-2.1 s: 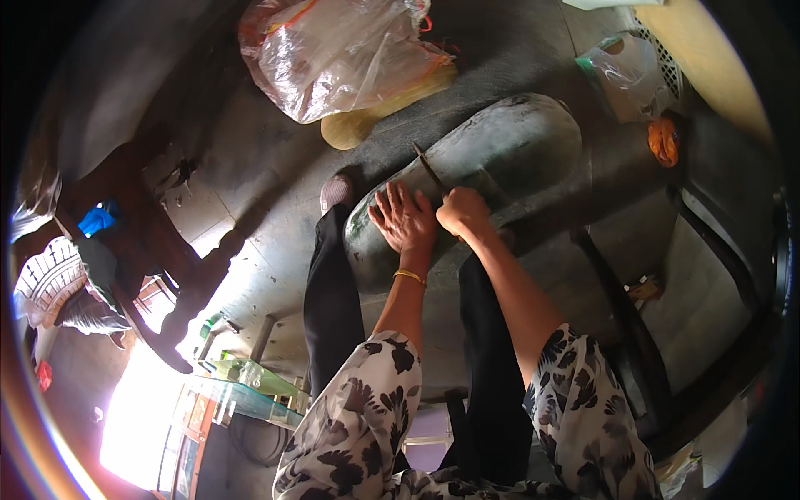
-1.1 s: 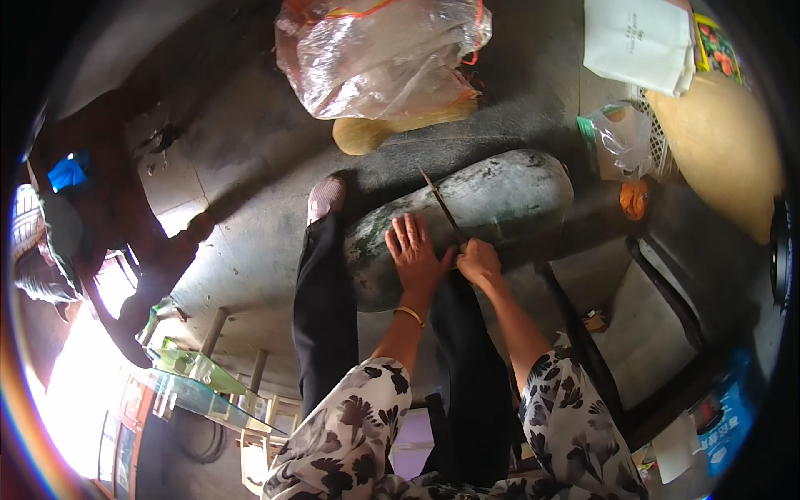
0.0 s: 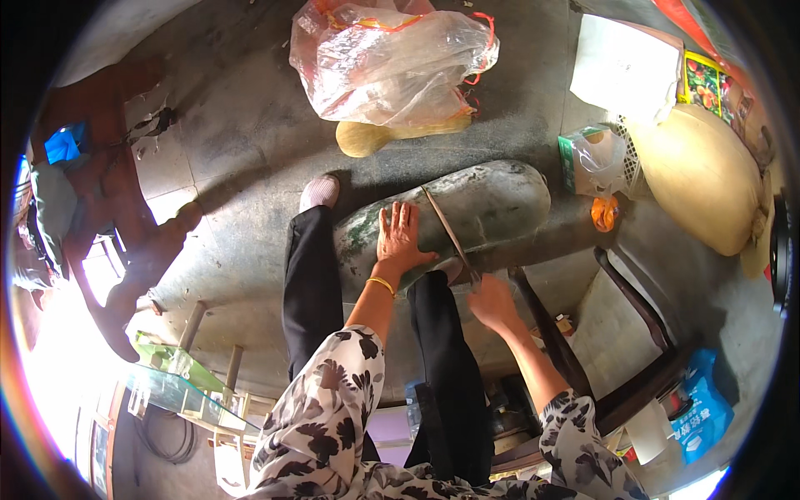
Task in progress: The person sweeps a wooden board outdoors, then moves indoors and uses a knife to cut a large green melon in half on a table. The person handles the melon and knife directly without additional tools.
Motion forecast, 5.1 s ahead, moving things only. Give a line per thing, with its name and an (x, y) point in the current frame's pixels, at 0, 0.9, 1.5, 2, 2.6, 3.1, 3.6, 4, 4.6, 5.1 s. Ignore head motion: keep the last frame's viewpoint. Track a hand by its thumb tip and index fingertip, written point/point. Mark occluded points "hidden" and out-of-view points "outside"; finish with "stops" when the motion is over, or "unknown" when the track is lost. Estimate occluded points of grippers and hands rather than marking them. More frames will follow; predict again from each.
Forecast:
cleaver knife: (452, 237) (419, 224) (426, 236) (426, 229) (420, 225) (413, 220) (417, 229) (419, 228) (413, 225) (417, 211)
large green winter melon: (444, 222) (449, 203) (445, 202) (451, 201) (434, 185) (451, 185) (446, 183) (456, 193) (450, 187) (444, 180)
left hand: (435, 258)/(414, 206) (416, 161)/(382, 151) (417, 164)/(388, 153) (409, 193)/(390, 182) (393, 157)/(381, 154) (408, 156)/(390, 141) (414, 142)/(386, 135) (418, 170)/(383, 158) (419, 192)/(392, 170) (406, 187)/(388, 160)
right hand: (474, 295)/(480, 292) (439, 262)/(444, 258) (441, 268)/(445, 262) (436, 261)/(440, 256) (444, 277)/(449, 270) (435, 266)/(439, 262) (434, 264)/(438, 259) (435, 267)/(438, 260) (430, 256)/(434, 250) (430, 253)/(432, 249)

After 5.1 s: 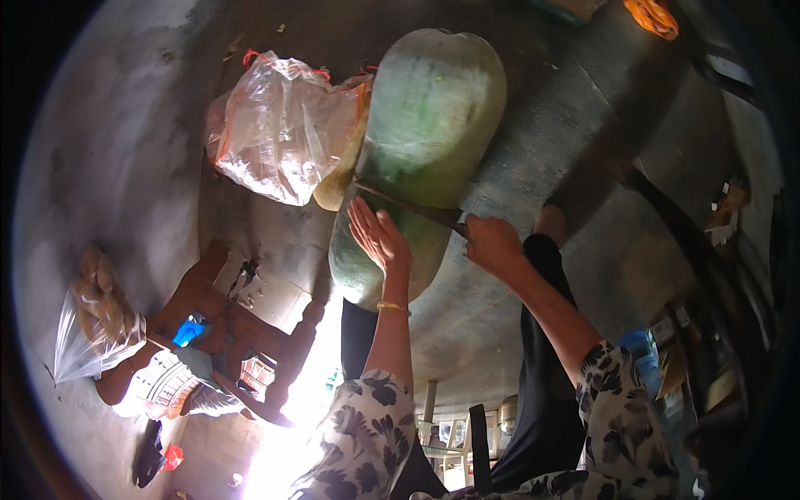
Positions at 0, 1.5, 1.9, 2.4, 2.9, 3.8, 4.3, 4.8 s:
cleaver knife: (425, 211) (459, 218) (458, 216) (470, 209) (463, 211) (454, 205) stops
large green winter melon: (416, 165) (419, 167) (421, 161) (424, 160) (423, 159) (429, 112) stops
left hand: (381, 207)/(356, 197) (389, 212)/(360, 199) (389, 214)/(358, 199) (391, 213)/(360, 199) (389, 209)/(359, 196) (390, 233)/(357, 220) (383, 224)/(353, 211) (396, 227)/(363, 216)
right hand: (472, 240)/(475, 234) (500, 246)/(501, 236) (489, 241)/(490, 232) (489, 227)/(488, 217) (487, 225)/(484, 217) (493, 226)/(496, 229) (504, 227)/(511, 224) (511, 239)/(510, 229)

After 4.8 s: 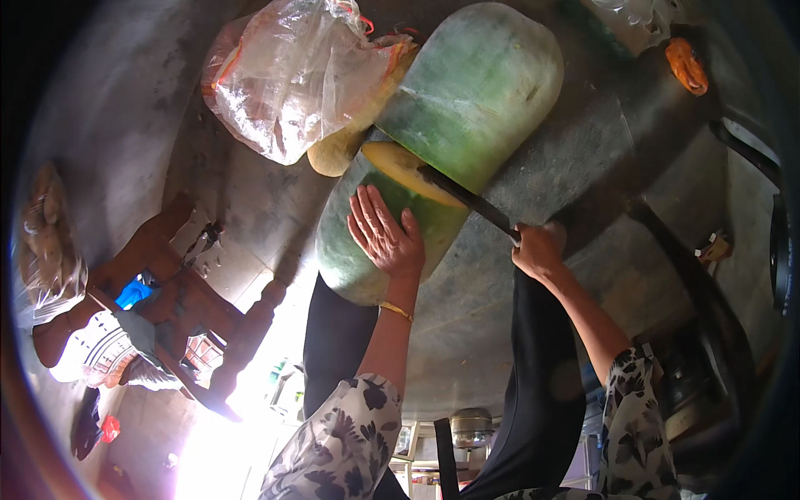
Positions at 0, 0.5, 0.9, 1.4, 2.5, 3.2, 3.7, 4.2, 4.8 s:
cleaver knife: (465, 196) (470, 201) (476, 202) (467, 199) (439, 209) (262, 57) stops
green winter melon half: (388, 225) (386, 223) (388, 222) (387, 223) (375, 225) stops
left hand: (404, 206)/(369, 186) (400, 208)/(365, 188) (399, 209)/(363, 189) (393, 208)/(359, 187) (382, 233)/(377, 225) (329, 286)/(335, 276) (334, 243)/(345, 233) (395, 141)/(404, 149) (444, 100)/(443, 99)
right hand: (517, 246)/(516, 235) (511, 248)/(511, 241) (494, 229)/(495, 226) (490, 222)/(491, 216) (522, 310)/(529, 271) (341, 44)/(331, 41) (510, 39)/(515, 4) (481, 23)/(498, 8) (538, 17)/(532, 35)

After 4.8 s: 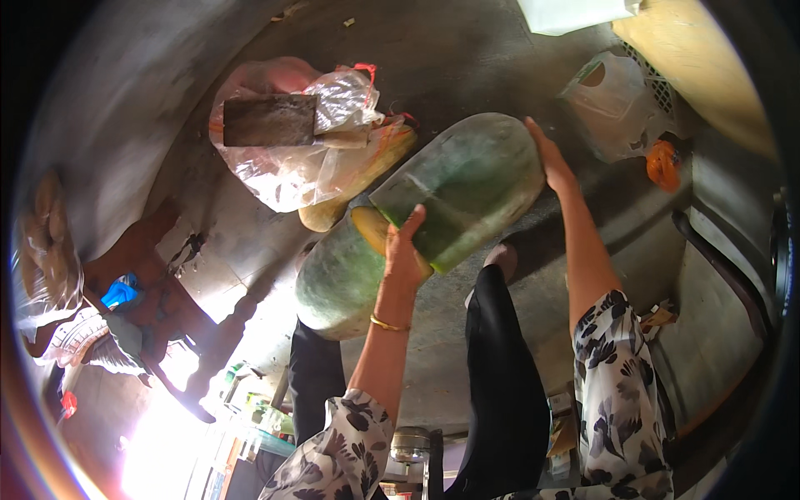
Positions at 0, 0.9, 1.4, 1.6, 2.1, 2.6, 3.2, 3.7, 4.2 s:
large green winter melon: (460, 187) (421, 419) (265, 462) (251, 474) (283, 488) (237, 479) (204, 458) (183, 443) (166, 429)
left hand: (424, 206)/(424, 199) outside outside outside outside outside/(228, 497) (201, 488)/(203, 479) (181, 468)/(186, 461) (168, 452)/(170, 447)
right hand: (529, 122)/(519, 130) (543, 408)/(525, 375) (356, 474)/(327, 438) (311, 469)/(290, 445) (281, 498)/(275, 476) (202, 471)/(214, 466) (163, 431)/(178, 432) (151, 421)/(163, 421) (139, 409)/(150, 410)

